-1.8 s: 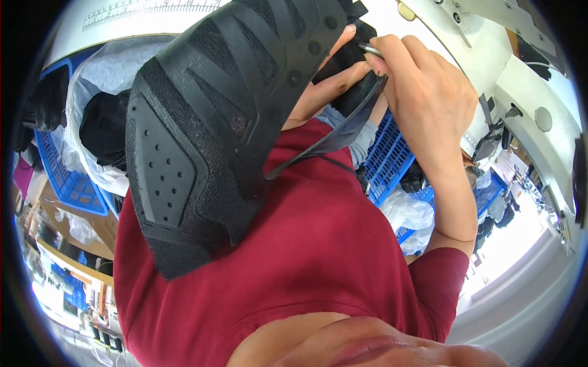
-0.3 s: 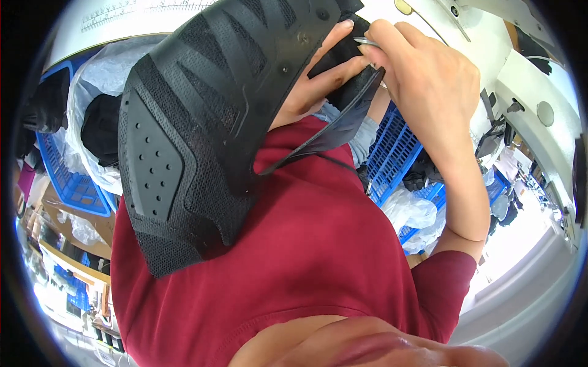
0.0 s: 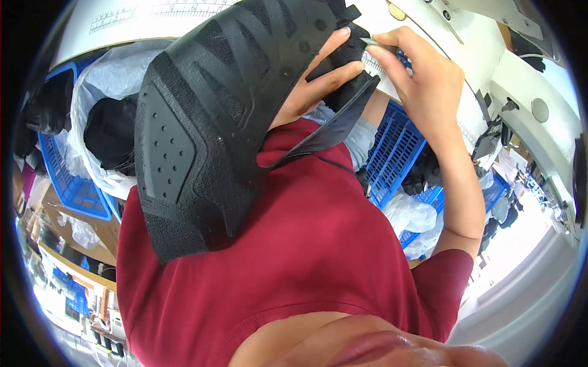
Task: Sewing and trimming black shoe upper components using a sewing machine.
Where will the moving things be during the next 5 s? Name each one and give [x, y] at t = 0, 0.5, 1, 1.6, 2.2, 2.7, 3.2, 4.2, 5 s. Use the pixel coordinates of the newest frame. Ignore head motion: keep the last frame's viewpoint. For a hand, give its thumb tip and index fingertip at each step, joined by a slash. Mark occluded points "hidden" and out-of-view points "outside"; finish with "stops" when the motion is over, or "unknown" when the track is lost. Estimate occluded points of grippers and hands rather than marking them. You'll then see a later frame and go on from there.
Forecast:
black shoe upper: [234, 110] [244, 104] [241, 110] [237, 105] outside outside outside outside [260, 8]
blue-handled thread snips: [386, 48] [371, 53] [367, 53] [359, 45] [423, 37] [420, 39] [422, 41] [430, 62] [413, 54]
left hand: [328, 77]/[351, 68] [323, 80]/[351, 68] [321, 85]/[358, 72] [335, 76]/[349, 65] outside outside outside [353, 15]/[347, 4] [355, 18]/[349, 8]
right hand: [364, 54]/[379, 47] [363, 59]/[377, 52] [366, 60]/[378, 53] [365, 51]/[375, 45] [389, 33]/[423, 9] [387, 35]/[418, 13] [388, 37]/[418, 15] [398, 52]/[423, 35] [390, 50]/[414, 34]

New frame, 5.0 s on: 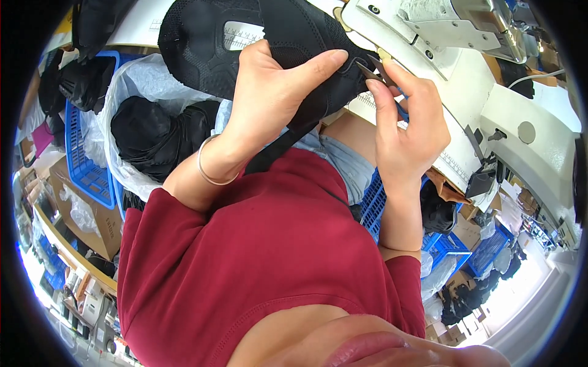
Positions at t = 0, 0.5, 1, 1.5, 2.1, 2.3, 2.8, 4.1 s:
black shoe upper: [276, 46] [277, 47] [275, 49] [279, 42] [269, 32] [264, 40] [277, 43] [266, 42]
blue-handled thread snips: [386, 84] [373, 103] [383, 81] [391, 106] [446, 236] [454, 282] [411, 99] [401, 71]
left hand: [338, 56]/[337, 50] [332, 57]/[331, 55] [333, 57]/[332, 50] [331, 48]/[330, 49] [329, 29]/[335, 30] [330, 31]/[337, 32] [333, 43]/[336, 45] [339, 47]/[340, 40]
right hand: [369, 83]/[384, 67] [343, 113]/[350, 97] [365, 80]/[379, 62] [361, 104]/[377, 85] [409, 339]/[390, 337] [459, 290]/[409, 301] [356, 70]/[376, 66] [365, 59]/[386, 56]

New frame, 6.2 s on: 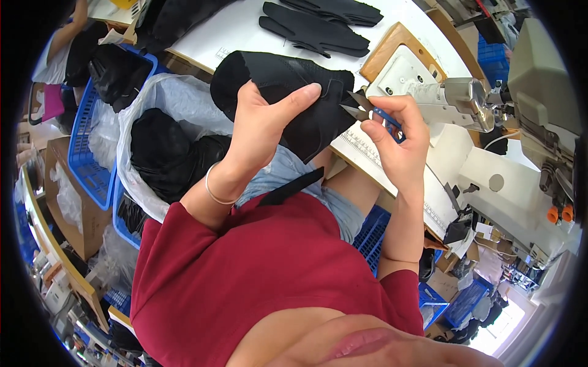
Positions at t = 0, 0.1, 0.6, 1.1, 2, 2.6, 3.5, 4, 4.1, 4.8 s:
black shoe upper: [285, 87] [285, 85] [265, 97] [267, 91] [302, 91] [303, 100] [302, 99] [300, 97] [299, 94] [295, 94]
blue-handled thread snips: [375, 116] [378, 112] [340, 136] [339, 118] [403, 77] [389, 122] [386, 120] [395, 133] [385, 135] [377, 119]
left hand: [313, 89]/[316, 82] [316, 89]/[319, 83] [327, 122]/[325, 115] [329, 104]/[322, 99] [343, 103]/[344, 89] [339, 108]/[341, 98] [341, 110]/[341, 100] [340, 107]/[340, 101] [341, 108]/[342, 102] [347, 115]/[348, 108]
right hand: [354, 124]/[369, 104] [355, 119]/[370, 97] [347, 132]/[341, 124] [346, 119]/[348, 110] [374, 83]/[393, 58] [377, 129]/[388, 103] [374, 125]/[380, 98] [369, 128]/[379, 104] [369, 130]/[371, 107] [357, 112]/[367, 108]

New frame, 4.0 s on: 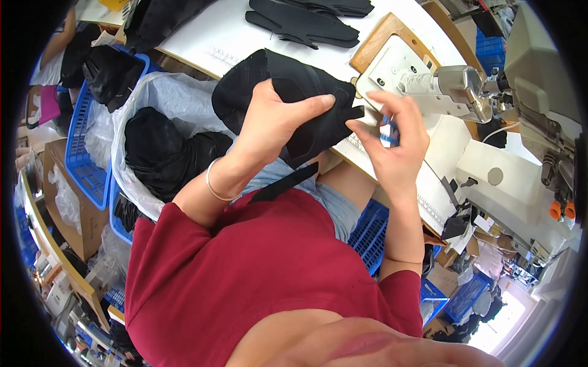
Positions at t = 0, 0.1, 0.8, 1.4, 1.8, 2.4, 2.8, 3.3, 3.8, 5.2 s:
black shoe upper: [287, 92] [285, 89] [282, 89] [296, 86] [292, 98] [292, 102] [294, 105] [293, 106] [291, 107] [298, 108]
blue-handled thread snips: [386, 127] [376, 129] [367, 112] [404, 109] [378, 122] [390, 129] [428, 119] [370, 131] [365, 137] [370, 137]
left hand: [328, 101]/[328, 95] [328, 101]/[330, 96] [335, 109]/[337, 101] [322, 89]/[321, 83] [318, 91]/[325, 90] [320, 93]/[329, 94] [321, 97]/[330, 98] [319, 94]/[329, 100] [321, 95]/[330, 100] [314, 101]/[323, 102]
right hand: [358, 122]/[368, 96] [359, 124]/[359, 100] [347, 106]/[357, 102] [369, 104]/[378, 81] [358, 129]/[373, 109] [351, 131]/[374, 103] [393, 108]/[394, 106] [353, 136]/[368, 114] [347, 140]/[361, 122] [351, 139]/[361, 124]

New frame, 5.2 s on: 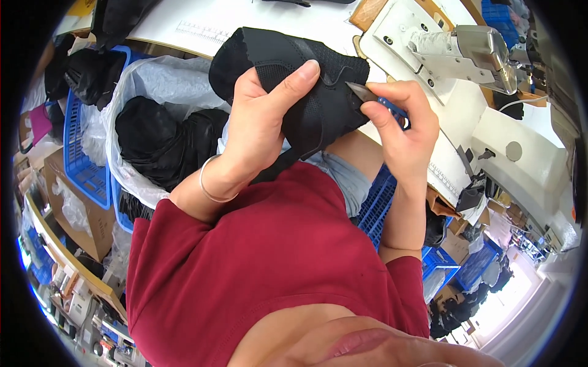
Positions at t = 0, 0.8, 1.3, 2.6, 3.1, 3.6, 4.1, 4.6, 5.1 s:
black shoe upper: [289, 73] [292, 75] [300, 83] [307, 86] [311, 86] stops
blue-handled thread snips: [380, 103] [401, 81] [389, 82] [407, 109] [395, 120] [402, 119] [400, 119] [403, 114] [394, 119]
left hand: [309, 63]/[320, 63] [323, 70]/[331, 69] [337, 87]/[338, 81] [335, 79]/[340, 78] stops
right hand: [358, 106]/[369, 88] [355, 75]/[358, 74] [356, 79]/[362, 96] [373, 116]/[400, 77] [375, 124]/[387, 106] [382, 121]/[391, 105] [381, 120]/[391, 104] [386, 119]/[395, 100] [380, 123]/[386, 105]

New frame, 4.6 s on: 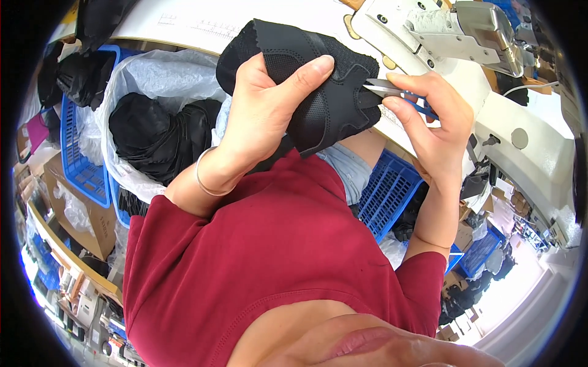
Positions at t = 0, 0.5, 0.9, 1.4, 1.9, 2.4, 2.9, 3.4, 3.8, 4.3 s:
black shoe upper: [300, 69] [298, 69] [296, 69] [292, 72] [296, 70] [302, 75] [304, 76] [302, 76] [304, 78] [322, 96]
blue-handled thread snips: [401, 95] [392, 101] [430, 82] [383, 99] [383, 105] [388, 112] [390, 113] [386, 111] [389, 112] hidden
right hand: [383, 102]/[392, 81] [376, 106]/[383, 87] [392, 87]/[404, 70] [366, 102]/[380, 85] [366, 106]/[381, 86] [371, 110]/[387, 94] [367, 113]/[387, 97] [373, 108]/[385, 96] [375, 108]/[394, 98] [463, 150]/[475, 147]

